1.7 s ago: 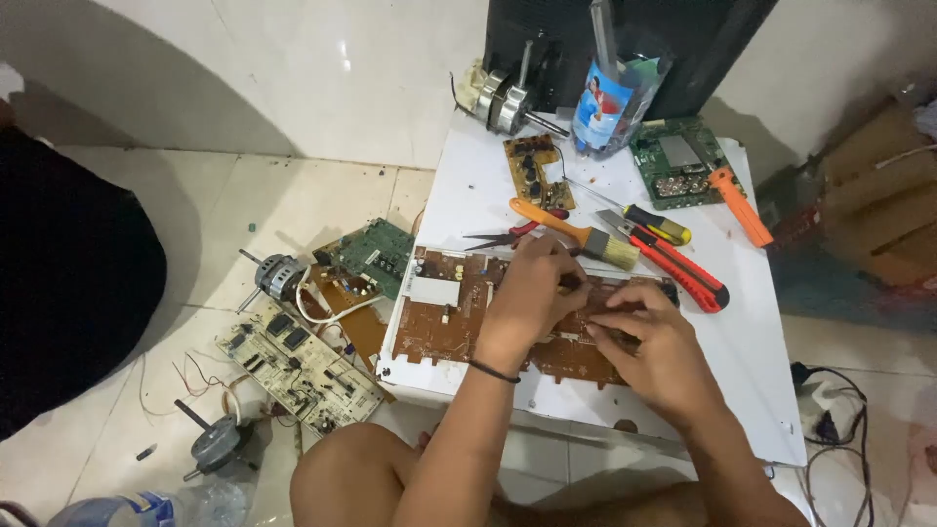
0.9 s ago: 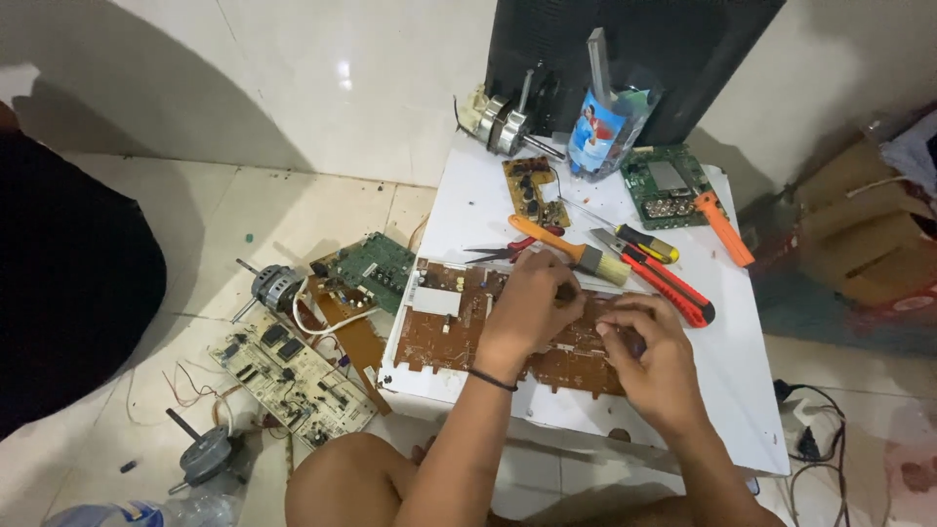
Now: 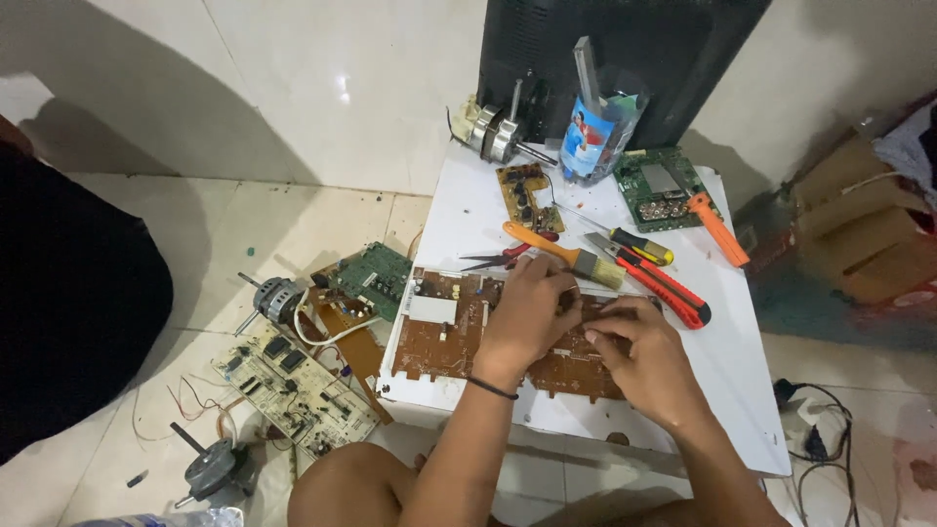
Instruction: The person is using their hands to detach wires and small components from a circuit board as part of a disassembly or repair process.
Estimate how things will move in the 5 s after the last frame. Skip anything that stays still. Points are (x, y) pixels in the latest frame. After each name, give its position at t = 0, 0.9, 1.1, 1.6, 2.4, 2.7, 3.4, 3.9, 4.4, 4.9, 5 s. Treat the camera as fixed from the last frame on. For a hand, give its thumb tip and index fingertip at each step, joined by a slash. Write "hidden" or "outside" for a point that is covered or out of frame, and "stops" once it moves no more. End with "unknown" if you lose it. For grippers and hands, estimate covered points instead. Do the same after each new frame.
thin wire: (584, 321) (580, 330) (579, 344) (590, 359) (595, 292) (591, 279) (596, 275) (576, 284) (579, 288) stops
left hand: (582, 308)/(576, 301) (584, 305)/(575, 301) (583, 304)/(574, 299) (582, 287)/(572, 296) (584, 270)/(571, 285) (593, 315)/(581, 307) (584, 310)/(578, 302) (574, 307)/(569, 299) (592, 320)/(569, 302) (582, 285)/(579, 286) (579, 278)/(581, 280)
right hand: (592, 336)/(588, 329) (584, 356)/(588, 345) (585, 378)/(591, 365) (593, 405)/(600, 402) (610, 288)/(596, 290) (600, 269)/(589, 273) (607, 262)/(615, 250) (603, 306)/(583, 289) (602, 310)/(589, 299) (600, 305)/(590, 287) (600, 305)/(594, 286)

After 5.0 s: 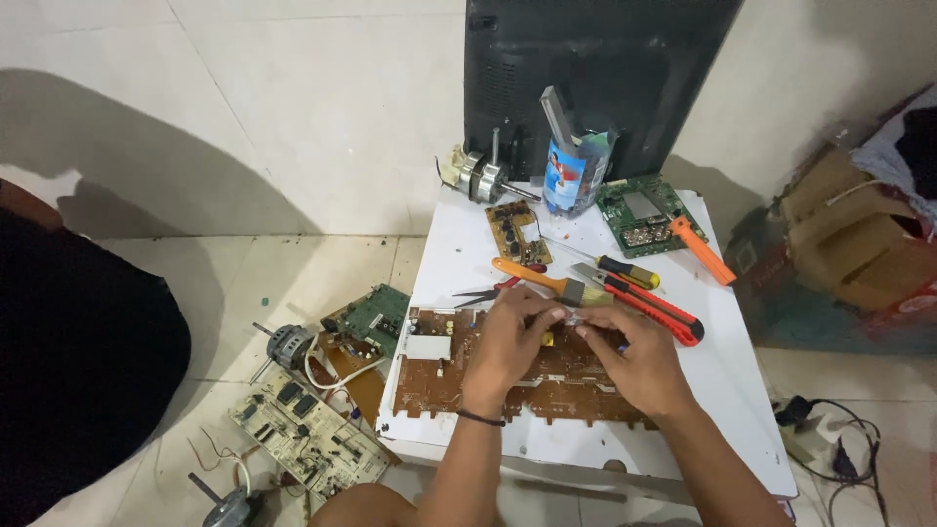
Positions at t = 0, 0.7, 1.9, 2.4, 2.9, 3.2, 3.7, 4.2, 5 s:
thin wire: (570, 316) (565, 319) (563, 331) (560, 339) (565, 337) (563, 341) (559, 339) (561, 339) (569, 337)
left hand: (561, 311)/(565, 312) (556, 300)/(561, 304) (570, 318)/(553, 287) (549, 373)/(553, 359) (549, 362)/(547, 357) (543, 362)/(540, 366) (551, 366)/(547, 353) (542, 367)/(541, 366) (560, 361)/(561, 354)
right hand: (586, 335)/(579, 317) (586, 337)/(571, 331) (579, 345)/(567, 335) (580, 351)/(572, 333) (582, 350)/(575, 329) (581, 356)/(577, 335) (583, 355)/(571, 334) (580, 354)/(579, 334) (577, 359)/(573, 343)

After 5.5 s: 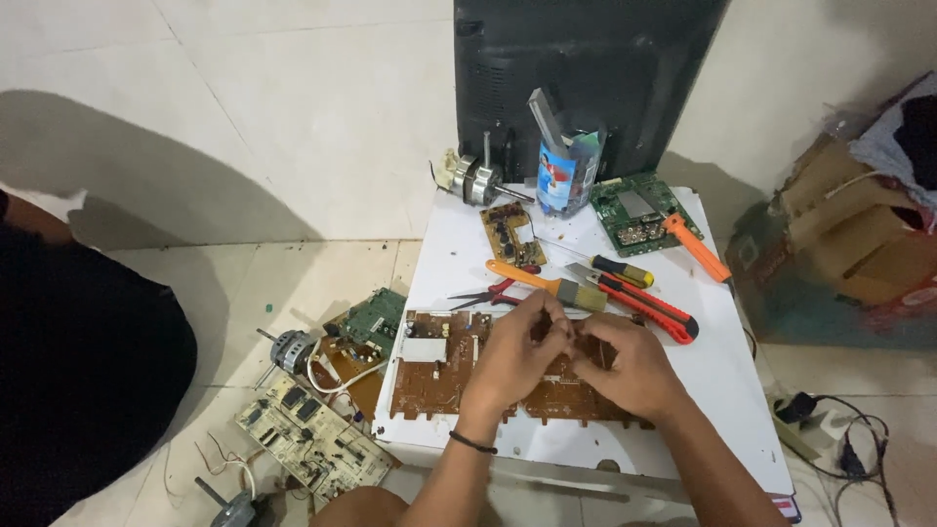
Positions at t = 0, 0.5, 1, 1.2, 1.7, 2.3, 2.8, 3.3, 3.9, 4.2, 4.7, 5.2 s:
thin wire: (568, 322) (559, 333) (564, 336) (566, 338) (565, 334) (568, 334) (566, 334) (562, 341) (560, 349) (563, 348) (568, 344) (567, 334)
left hand: (562, 328)/(567, 327) (549, 346)/(535, 315) (548, 380)/(546, 352) (550, 379)/(544, 354) (554, 377)/(545, 356) (552, 378)/(546, 356) (553, 375)/(547, 357) (554, 370)/(548, 359) (556, 366)/(555, 363) (551, 367)/(558, 363) (554, 359)/(558, 360) (554, 331)/(562, 335)
right hand: (572, 358)/(576, 341) (577, 348)/(572, 337) (573, 339)/(572, 333) (575, 340)/(577, 329) (577, 334)/(571, 329) (583, 339)/(572, 327) (578, 340)/(572, 327) (578, 345)/(570, 337) stops

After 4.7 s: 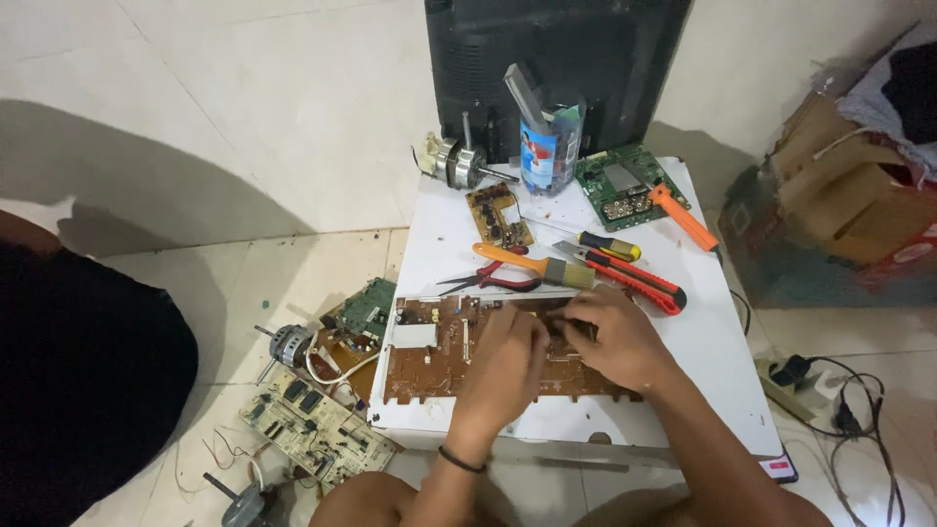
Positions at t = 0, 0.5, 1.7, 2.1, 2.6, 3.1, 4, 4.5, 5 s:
thin wire: (555, 322) (553, 312) (548, 307) (548, 304) (554, 300) (548, 299) (547, 308) stops
left hand: (541, 337)/(545, 339) (539, 309)/(548, 313) (545, 343)/(547, 320) (548, 338)/(550, 325) (554, 312)/(551, 306) (545, 299)/(546, 292) (546, 329)/(543, 321) (545, 323)/(539, 320) (513, 313)/(511, 312)
right hand: (565, 325)/(564, 325) (564, 329)/(560, 320) (566, 322)/(555, 300) (564, 315)/(558, 298) (561, 314)/(555, 297) (565, 310)/(558, 301) (557, 312)/(550, 307) (562, 320)/(555, 310) (562, 318)/(560, 308)

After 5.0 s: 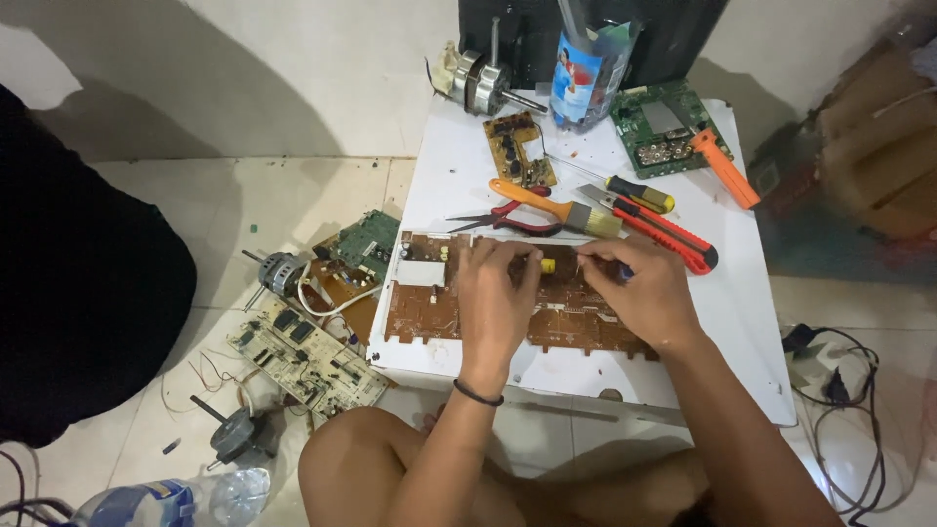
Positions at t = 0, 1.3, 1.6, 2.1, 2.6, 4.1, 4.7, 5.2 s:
thin wire: (565, 256) (573, 272) (571, 273) (572, 273) (575, 275) (580, 275) (573, 276) (569, 273)
left hand: (536, 256)/(533, 254) (561, 298)/(556, 286) (565, 304)/(556, 286) (578, 305)/(562, 281) (573, 291)/(567, 291) (569, 280)/(568, 269) (564, 276)/(563, 268) (557, 277)/(563, 268)
right hand: (586, 265)/(585, 254) (580, 266)/(582, 270) (578, 268)/(582, 271) (583, 269)/(582, 272) (582, 272)/(583, 273) (588, 285)/(581, 279) (586, 300)/(583, 271) (579, 279)/(578, 272)

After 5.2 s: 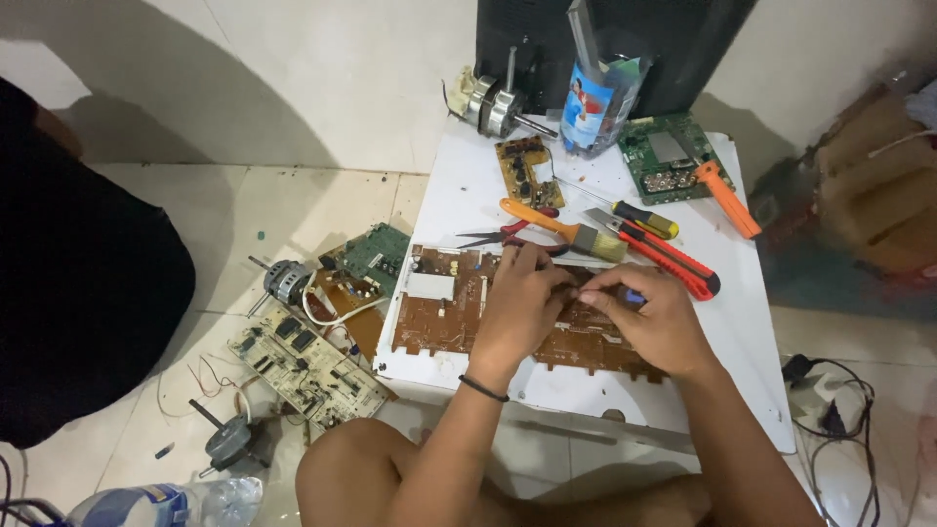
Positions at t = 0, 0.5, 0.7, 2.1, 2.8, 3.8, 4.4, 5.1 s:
thin wire: (577, 293) (583, 293) (576, 291) (588, 269) (584, 277) (585, 282) (587, 291) (584, 297)
left hand: (565, 296)/(571, 287) (566, 298)/(564, 291) (567, 301)/(565, 292) (582, 306)/(582, 297) (579, 295)/(576, 288) stops
right hand: (587, 299)/(586, 292) (595, 291)/(593, 294) (593, 291)/(588, 297) (600, 282)/(594, 268) (600, 290)/(593, 278) (594, 289)/(591, 283) (602, 315)/(593, 298) (591, 339)/(591, 304)

